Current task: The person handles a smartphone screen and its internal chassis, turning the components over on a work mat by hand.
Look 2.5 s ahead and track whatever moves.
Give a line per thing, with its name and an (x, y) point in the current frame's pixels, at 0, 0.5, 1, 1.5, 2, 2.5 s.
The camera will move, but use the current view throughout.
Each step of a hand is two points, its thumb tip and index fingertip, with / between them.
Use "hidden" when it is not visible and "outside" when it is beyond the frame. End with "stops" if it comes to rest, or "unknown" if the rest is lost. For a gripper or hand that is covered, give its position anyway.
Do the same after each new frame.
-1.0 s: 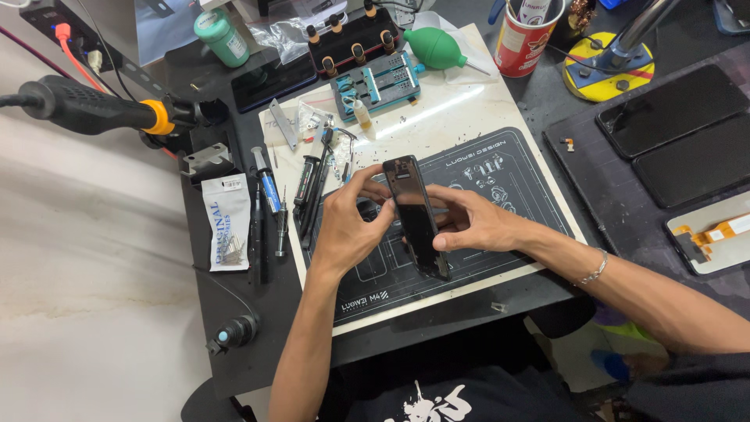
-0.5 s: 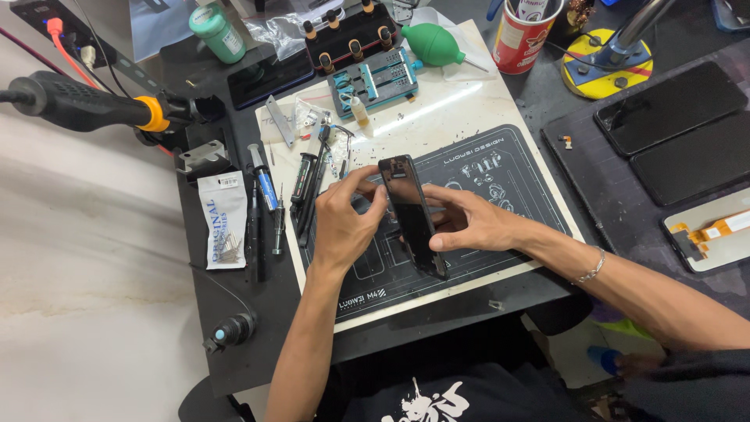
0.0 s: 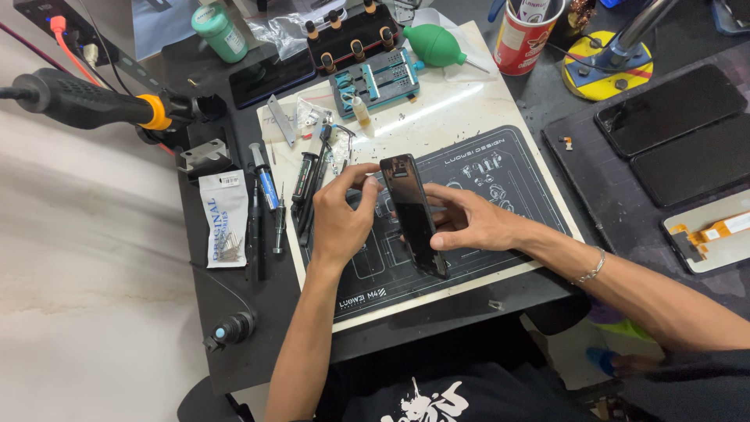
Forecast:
left hand: (373, 181)/(376, 168) (377, 180)/(376, 180) (371, 182)/(364, 172) (382, 187)/(380, 178) stops

